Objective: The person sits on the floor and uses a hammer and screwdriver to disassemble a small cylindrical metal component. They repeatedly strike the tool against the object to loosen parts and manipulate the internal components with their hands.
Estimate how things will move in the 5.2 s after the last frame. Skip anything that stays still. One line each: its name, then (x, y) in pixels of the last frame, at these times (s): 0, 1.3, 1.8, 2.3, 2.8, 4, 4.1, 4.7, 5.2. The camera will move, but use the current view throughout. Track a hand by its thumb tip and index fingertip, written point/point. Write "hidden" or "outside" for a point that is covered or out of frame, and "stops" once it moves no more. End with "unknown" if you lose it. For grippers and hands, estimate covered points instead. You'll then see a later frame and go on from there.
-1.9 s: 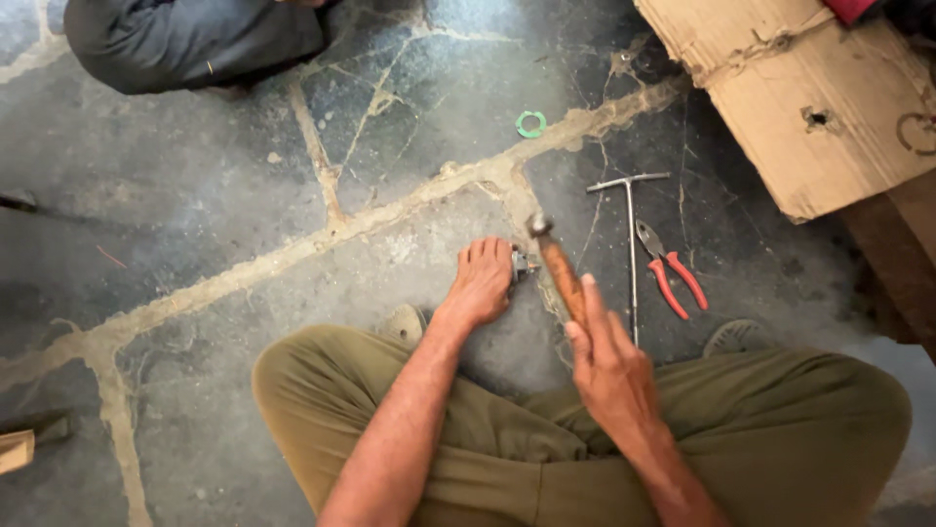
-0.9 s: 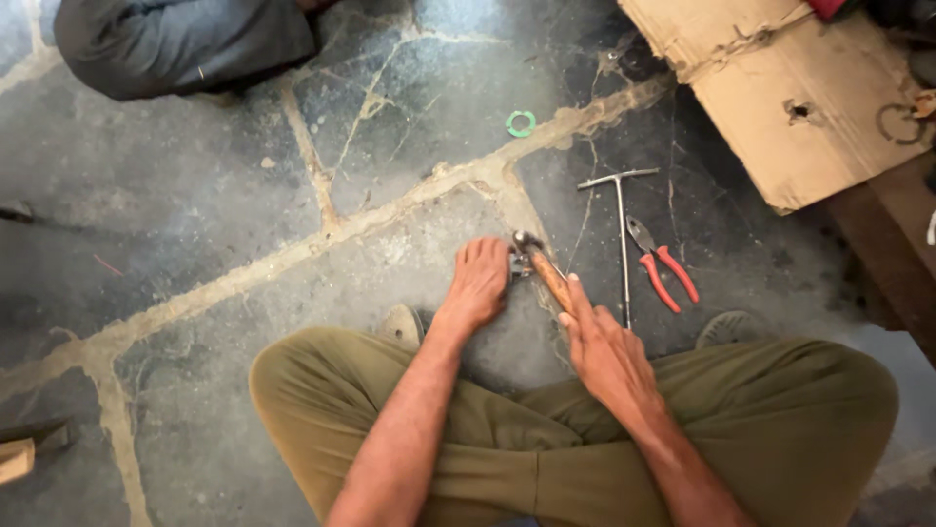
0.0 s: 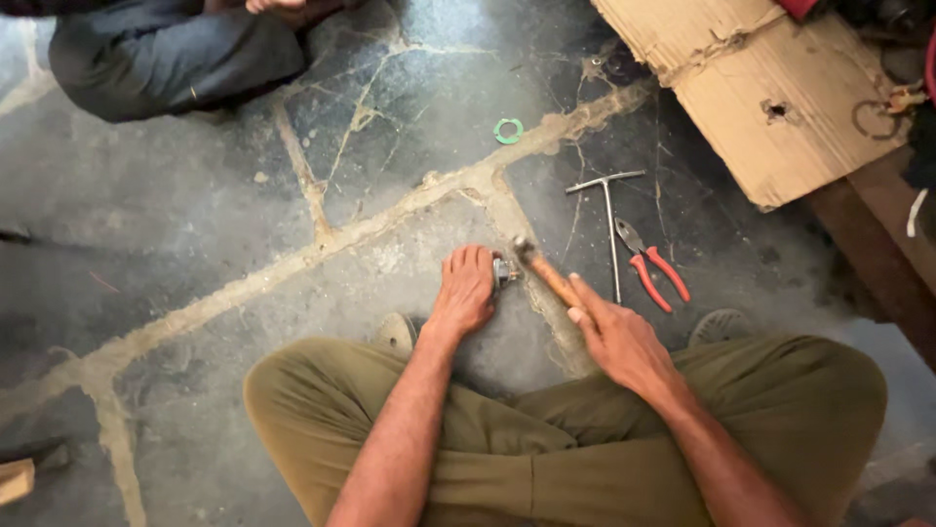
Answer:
wooden-handled ball-peen hammer: (557, 284) (590, 274) stops
red-handled pliers: (649, 263) (646, 269) (513, 337) (516, 334) (519, 333) (714, 328) (759, 307) (654, 285) (651, 277)
small cylindrical metal component: (497, 271) (505, 283) (495, 259) (490, 262) (495, 264) (412, 241) (417, 246) (462, 275) (466, 281)
left hand: (482, 290)/(497, 255) (542, 311)/(509, 264) (533, 274)/(491, 244) (534, 269)/(489, 242) (534, 272)/(493, 243) (445, 246)/(419, 222) (458, 245)/(422, 225) (512, 276)/(470, 243) (523, 287)/(476, 250)
right hand: (576, 308)/(580, 264) (636, 286)/(653, 277) (528, 361)/(501, 337) (529, 351)/(508, 366) (530, 350)/(508, 363) (716, 350)/(718, 299) (737, 319)/(748, 288) (643, 288)/(634, 280) (638, 283)/(632, 276)

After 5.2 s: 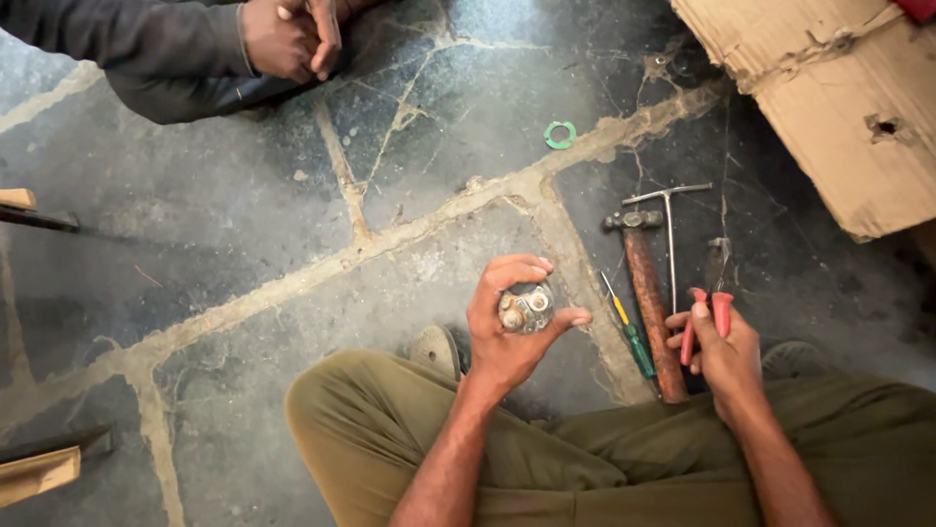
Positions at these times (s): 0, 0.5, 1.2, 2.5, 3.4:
red-handled pliers: (714, 300) (683, 319) (620, 332) (609, 333) (673, 315)
small cylindrical metal component: (525, 306) (542, 276) (563, 288) (565, 284) (540, 266)
left hand: (587, 315)/(538, 275) (585, 287)/(546, 253) (571, 305)/(562, 263) (564, 304)/(562, 261) (558, 283)/(530, 247)
right hand: (699, 305)/(689, 295) (672, 322)/(693, 276) (636, 354)/(632, 301) (617, 352)/(623, 312) (643, 299)/(656, 277)

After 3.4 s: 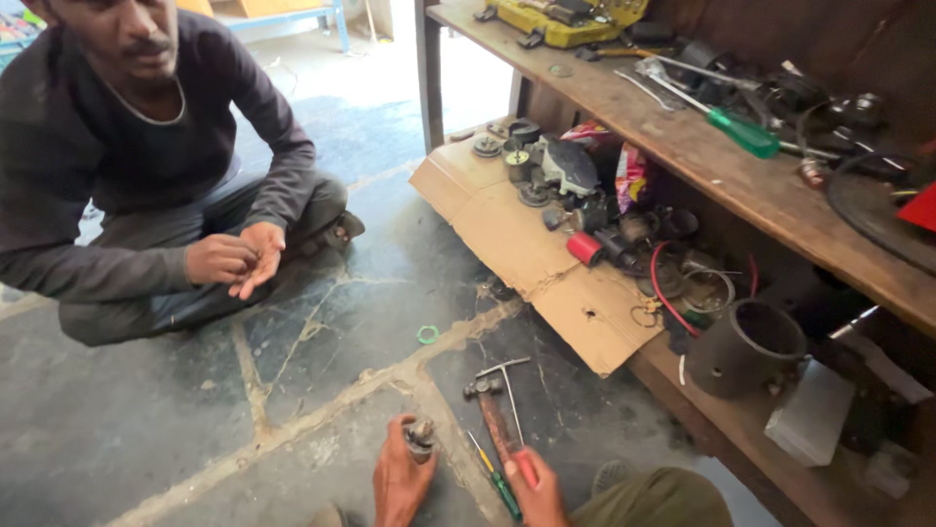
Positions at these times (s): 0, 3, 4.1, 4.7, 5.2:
red-handled pliers: (522, 461) (547, 447) stops
small cylindrical metal component: (420, 438) hidden (429, 457) stops
thin metal screwdriver shaft: hidden hidden hidden (459, 445) (392, 441)
left hand: (435, 451)/(410, 423) (426, 473)/(404, 424) (425, 454)/(395, 403) (448, 472)/(450, 447) (411, 448)/(406, 444)
right hand: (497, 449)/(505, 432) (717, 87)/(718, 72) (591, 381)/(599, 377) (459, 443)/(461, 432) (502, 439)/(513, 423)

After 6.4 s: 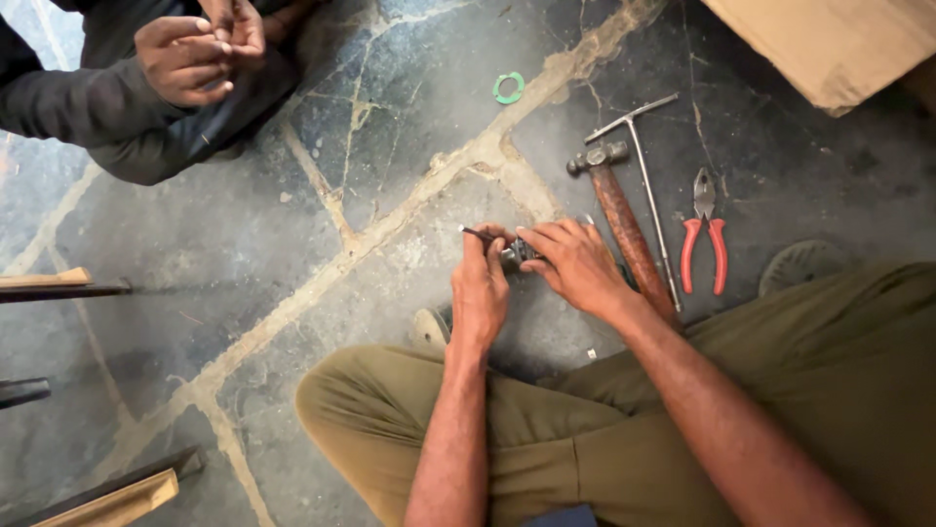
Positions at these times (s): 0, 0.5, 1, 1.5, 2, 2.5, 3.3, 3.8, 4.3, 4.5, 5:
wooden-handled ball-peen hammer: (626, 230) (626, 230) (619, 223) (631, 223) (532, 266) (566, 280) (883, 258) (908, 251) (629, 199) (640, 201) (663, 232)
small cylindrical metal component: (515, 253) (516, 257) (499, 262) (478, 269) (474, 267) (477, 267) (487, 261) (491, 257) (493, 256) (532, 279) (532, 269)
thin metal screwdriver shaft: (478, 234) (496, 236) (505, 242) (504, 244) (512, 246) (519, 246) (529, 247) (545, 239) (553, 255) (542, 245) (568, 288)
left hand: (495, 242)/(495, 230) (512, 242)/(511, 233) (522, 247)/(521, 244) (519, 254)/(523, 241) (522, 258)/(530, 240) (527, 264)/(536, 238) (535, 262)/(542, 239) (547, 258)/(554, 245) (545, 277)/(554, 248) (527, 275)/(539, 248) (534, 283)/(523, 248)
right hand: (526, 268)/(521, 231) (528, 269)/(517, 227) (617, 211)/(641, 186) (624, 218)/(631, 199) (571, 288)/(558, 214) (603, 309)/(591, 237) (661, 299)/(690, 197) (724, 313)/(752, 299) (636, 230)/(643, 169) (642, 221)/(650, 174) (582, 266)/(590, 236)

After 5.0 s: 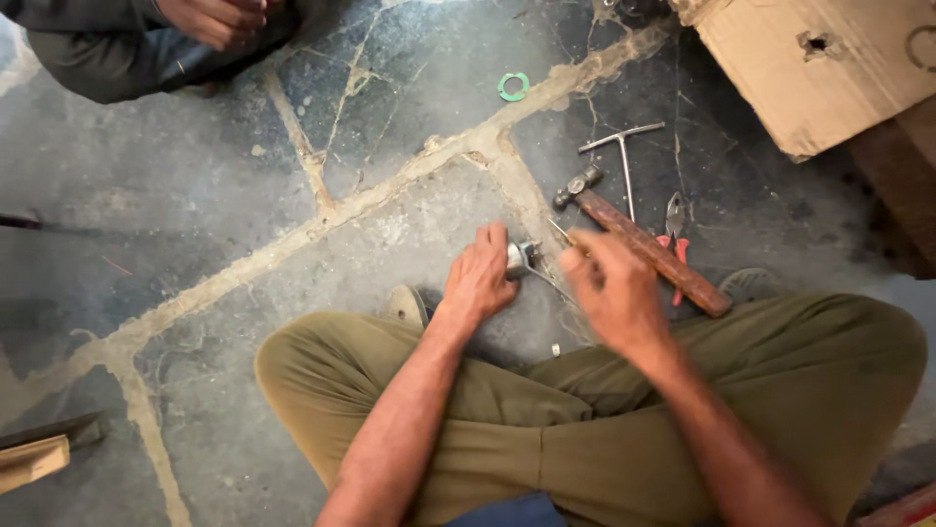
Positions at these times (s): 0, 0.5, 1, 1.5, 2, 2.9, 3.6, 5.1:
small cylindrical metal component: (519, 258) (508, 226) (506, 220) (500, 221) (498, 214) (511, 210) (500, 213) (516, 243)
thin metal screwdriver shaft: (548, 281) (530, 251) (532, 243) (566, 234) (534, 236) (537, 237) (533, 233) (541, 251)
left hand: (506, 278)/(501, 243) (507, 253)/(498, 213) (521, 242)/(499, 206) (527, 232)/(482, 199) (509, 229)/(479, 187) (515, 228)/(488, 184) (508, 233)/(486, 187) (528, 265)/(506, 223)
right hand: (566, 261)/(575, 236) (543, 282)/(551, 280) (553, 265)/(557, 267) (587, 239)/(586, 245) (554, 251)/(557, 248) (551, 250)/(556, 247) (549, 253)/(551, 245) (553, 268)/(553, 250)

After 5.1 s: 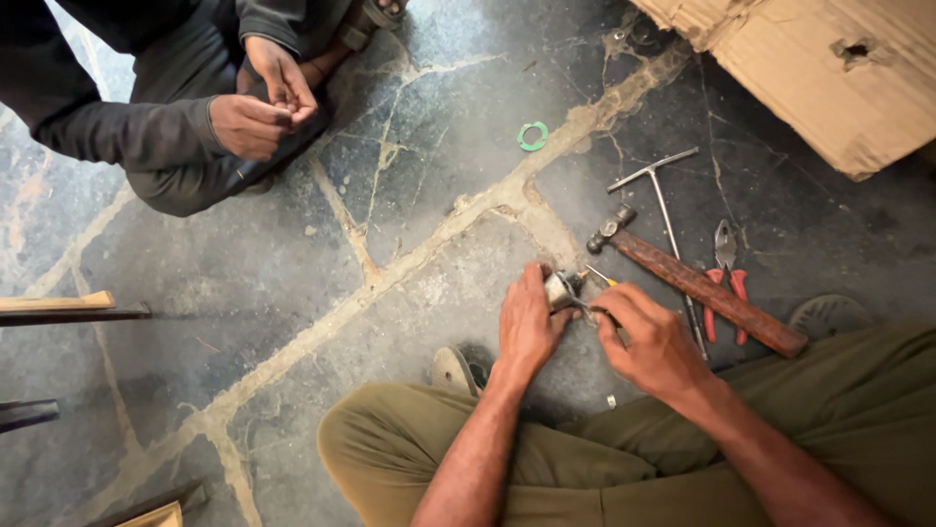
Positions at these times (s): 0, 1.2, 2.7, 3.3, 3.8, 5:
wooden-handled ball-peen hammer: (695, 285) (676, 269) (648, 351) (762, 340) (691, 290) (670, 301)
thin metal screwdriver shaft: (582, 305) (569, 286) hidden (580, 289) (600, 313) (575, 296)
left hand: (576, 311)/(546, 271) (570, 292)/(566, 284) (571, 303)/(573, 291) (574, 300)/(575, 294) (580, 324)/(553, 281) (562, 290)/(532, 267)
right hand: (598, 320)/(594, 302) (643, 259)/(659, 242) (654, 379)/(652, 321) (736, 378)/(754, 333) (678, 307)/(696, 251) (594, 317)/(613, 317)

